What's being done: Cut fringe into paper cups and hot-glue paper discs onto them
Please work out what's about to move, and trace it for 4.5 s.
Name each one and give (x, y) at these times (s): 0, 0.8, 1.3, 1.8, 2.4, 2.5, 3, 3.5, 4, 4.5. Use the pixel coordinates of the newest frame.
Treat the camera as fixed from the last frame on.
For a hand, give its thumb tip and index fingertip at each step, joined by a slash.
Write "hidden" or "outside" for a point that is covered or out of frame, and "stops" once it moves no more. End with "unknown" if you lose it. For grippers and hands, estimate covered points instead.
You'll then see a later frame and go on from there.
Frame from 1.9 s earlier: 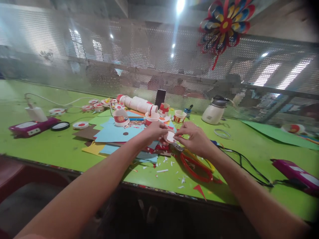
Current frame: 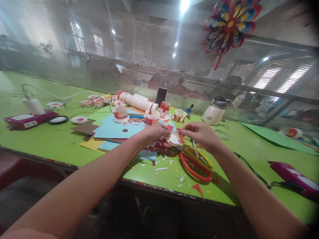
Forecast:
white paper disc: (173, 139) (174, 141) (174, 142) (174, 143) (172, 148) stops
left hand: (172, 137)/(172, 137) (171, 138)/(172, 139) (172, 139)/(173, 140) (172, 139)/(175, 142) (173, 142)/(174, 147) (174, 142)/(174, 147) (174, 141)/(174, 146) (173, 141)/(173, 145) (175, 141)/(175, 146) (172, 142)/(176, 146)
right hand: (180, 132)/(180, 135) (183, 129)/(186, 130) (180, 141)/(181, 141) (181, 139)/(180, 139) (177, 142)/(174, 138) stops

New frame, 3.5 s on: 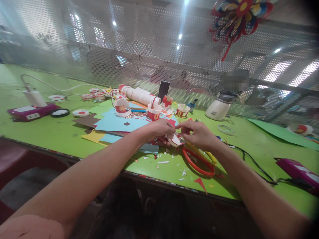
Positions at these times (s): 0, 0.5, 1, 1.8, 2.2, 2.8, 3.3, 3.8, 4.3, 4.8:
left hand: (176, 135)/(176, 139) (178, 135)/(178, 140) (175, 135)/(179, 140) (176, 136)/(178, 140) (176, 135)/(176, 138) (175, 132)/(178, 134) (175, 130)/(178, 133) (176, 130)/(178, 133) (178, 126)/(178, 128) (178, 127)/(180, 129)
right hand: (181, 134)/(175, 131) (180, 134)/(174, 132) (180, 136)/(175, 133) (181, 136)/(175, 134) (181, 135)/(176, 133) (180, 134)/(177, 130) (185, 122)/(187, 132) (181, 128)/(187, 137) (184, 122)/(189, 134) (184, 121)/(185, 129)

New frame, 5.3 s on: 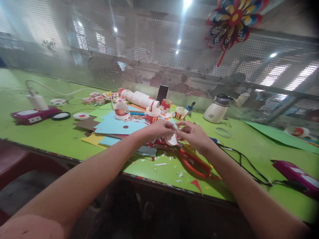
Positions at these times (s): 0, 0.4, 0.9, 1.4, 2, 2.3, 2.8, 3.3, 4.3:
white paper disc: (171, 139) (171, 140) (174, 134) (175, 135) (174, 132) (174, 131) (170, 125) (168, 125) (165, 127)
blue hot glue gun: (214, 141) (214, 141) (214, 141) (214, 141) (214, 141) (214, 141) (214, 141) (198, 131) (193, 122)
left hand: (175, 134)/(177, 135) (176, 134)/(177, 131) (176, 133)/(175, 131) (171, 136)/(175, 134) (176, 126)/(176, 131) (173, 131)/(173, 130) (168, 126)/(167, 124) (165, 125)/(165, 121) (164, 127)/(165, 126)
right hand: (174, 132)/(173, 126) (175, 135)/(172, 126) (180, 132)/(181, 118) (177, 129)/(178, 123) (178, 126)/(178, 124) (178, 126)/(177, 124) (200, 122)/(200, 120) (198, 134)/(197, 132) (192, 127)/(190, 135)

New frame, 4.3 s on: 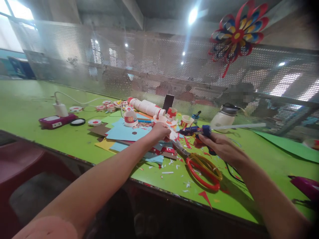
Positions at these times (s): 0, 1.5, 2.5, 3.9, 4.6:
white paper disc: (172, 135) (173, 137) (174, 136) (177, 141) (176, 138)
blue hot glue gun: (200, 131) (191, 133) (192, 132) (203, 143) (203, 143)
left hand: (170, 135)/(171, 134) (171, 137)/(172, 136) (172, 136)/(173, 135) (174, 142)/(179, 138) (177, 143)/(177, 143)
right hand: (199, 136)/(197, 144) (192, 138)/(195, 146) (193, 138)/(196, 145) (188, 136)/(185, 137) (176, 141)/(176, 138)

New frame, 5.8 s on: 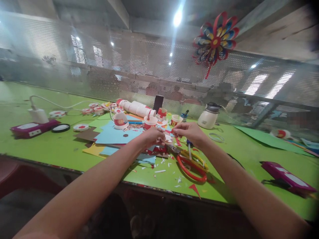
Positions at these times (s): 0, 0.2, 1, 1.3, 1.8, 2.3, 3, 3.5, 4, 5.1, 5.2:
left hand: (166, 140)/(167, 136) (166, 139)/(168, 134) (167, 139)/(168, 134) (167, 139)/(168, 133) (167, 139)/(168, 133) (166, 139)/(169, 133) (167, 138)/(170, 130) (168, 140)/(172, 131) (167, 140)/(171, 132) (167, 137)/(167, 133) (166, 135)/(163, 132)
right hand: (173, 129)/(173, 132) (174, 131)/(173, 133) (172, 133)/(172, 132) (172, 134)/(173, 133) (173, 134)/(173, 133) (178, 129)/(178, 129) (178, 129)/(177, 129) (174, 134)/(174, 133) (173, 134)/(173, 132) (186, 125)/(186, 125) (188, 126)/(188, 124)

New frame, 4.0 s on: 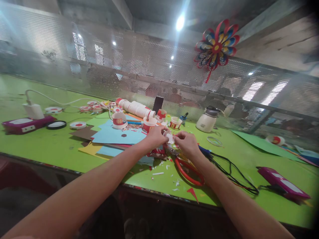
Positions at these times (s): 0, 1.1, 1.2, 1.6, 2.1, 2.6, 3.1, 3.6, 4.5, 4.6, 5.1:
blue hot glue gun: (204, 151) (204, 151) (204, 151) (204, 151) (193, 140) (207, 127) (195, 138) (189, 139) stops
left hand: (166, 141)/(171, 134) (166, 139)/(167, 135) (165, 137)/(163, 133) (164, 136)/(161, 132) (163, 137)/(163, 135) (163, 137)/(162, 135) (163, 139)/(164, 137) stops
right hand: (172, 136)/(173, 134) (185, 128)/(185, 127) (188, 128)/(187, 127) (196, 142)/(196, 140) (196, 143)/(196, 140) (205, 131)/(198, 133) (196, 143)/(193, 151) (189, 144)/(192, 152) stops

